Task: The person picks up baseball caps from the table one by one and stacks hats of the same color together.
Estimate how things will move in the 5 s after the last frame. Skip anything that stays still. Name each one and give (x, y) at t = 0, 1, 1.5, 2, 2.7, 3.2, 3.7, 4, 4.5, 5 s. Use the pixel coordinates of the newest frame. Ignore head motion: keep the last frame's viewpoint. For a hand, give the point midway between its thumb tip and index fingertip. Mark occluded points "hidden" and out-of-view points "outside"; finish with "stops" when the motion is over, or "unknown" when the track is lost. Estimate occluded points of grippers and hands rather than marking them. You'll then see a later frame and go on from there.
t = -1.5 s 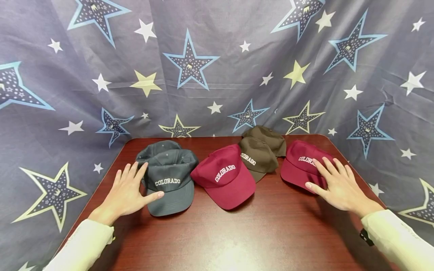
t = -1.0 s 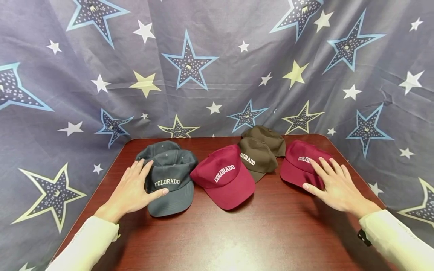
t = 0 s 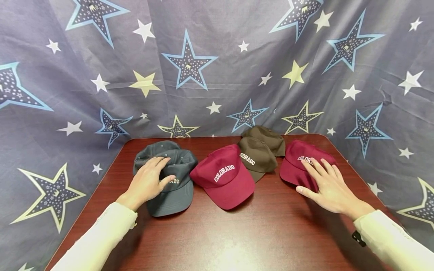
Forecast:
dark gray Colorado cap: (170, 181) (170, 179) (167, 178) (164, 184) (163, 201) (169, 218) (170, 226) (169, 226) (166, 229) (166, 229)
left hand: (167, 167) (164, 168) (160, 165) (157, 172) (156, 189) (163, 205) (167, 211) (166, 210) (168, 211) (159, 170)
right hand: (293, 174) (290, 176) (290, 176) (290, 176) (288, 177) (283, 180) (277, 183) (272, 185) unknown

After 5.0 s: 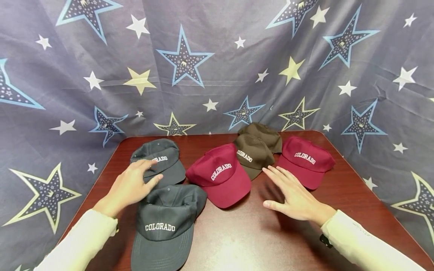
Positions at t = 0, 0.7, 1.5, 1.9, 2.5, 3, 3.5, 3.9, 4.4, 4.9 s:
dark gray Colorado cap: (161, 162) (161, 162) (161, 163) (160, 162) (159, 156) (157, 163) (157, 169) (157, 178) (159, 192) (161, 207)
left hand: (156, 169) (154, 159) (148, 157) (147, 153) (145, 144) (144, 150) (145, 155) (145, 161) (146, 173) (148, 187)

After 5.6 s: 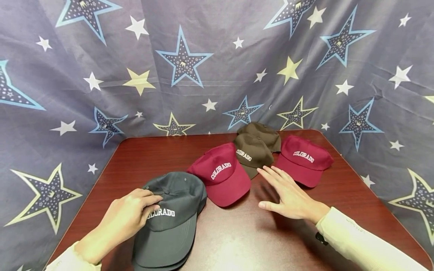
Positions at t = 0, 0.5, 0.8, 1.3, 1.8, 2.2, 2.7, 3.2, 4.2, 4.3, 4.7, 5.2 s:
maroon Colorado cap: (221, 173) (221, 173) (221, 173) (221, 173) (221, 173) (221, 173) (221, 173) (221, 173) (222, 170) (223, 169) (226, 176) (231, 189)
left hand: (156, 201) (155, 201) (155, 201) (155, 201) (155, 197) (163, 187) (168, 184) (170, 184) (171, 181) unknown

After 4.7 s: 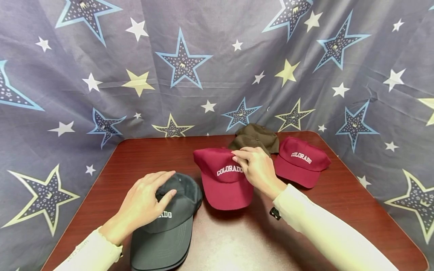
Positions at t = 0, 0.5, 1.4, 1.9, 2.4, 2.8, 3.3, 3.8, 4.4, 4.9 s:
maroon Colorado cap: (226, 176) (230, 189) (235, 212) (237, 220) stops
right hand: (227, 155) (233, 167) (235, 187) (237, 193) (237, 194) (238, 191) (253, 176) (276, 162) (293, 152) (297, 147)

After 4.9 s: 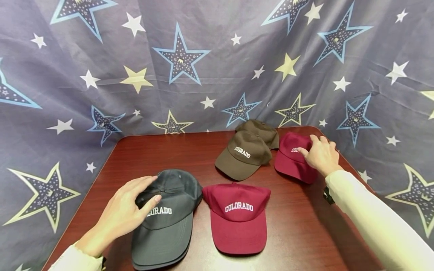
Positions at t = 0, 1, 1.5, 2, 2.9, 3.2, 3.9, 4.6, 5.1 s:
maroon Colorado cap: (296, 156) (296, 156) (297, 158) (299, 161) (298, 166) (296, 169) (280, 177) (253, 190) (240, 200)
left hand: (155, 187) (159, 187) (162, 187) (167, 186) (172, 186) (173, 185) (176, 185) (182, 182) (184, 180)
right hand: (297, 143) (298, 147) (301, 148) (304, 148) (305, 151) (304, 154) (288, 161) (258, 171) (243, 180)

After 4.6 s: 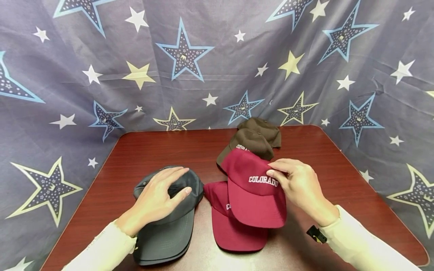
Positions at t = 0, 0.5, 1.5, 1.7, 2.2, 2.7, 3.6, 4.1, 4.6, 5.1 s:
maroon Colorado cap: (256, 187) (243, 197) (237, 208) stops
olive brown Colorado cap: (248, 142) (248, 142) (248, 142) (248, 142) (248, 142) (248, 142) (248, 142) (248, 142) (248, 142) (243, 149)
right hand: (261, 169) (246, 178) (236, 190) (235, 190) (235, 189) (236, 189) (247, 156) (249, 149) (250, 145) (248, 145)

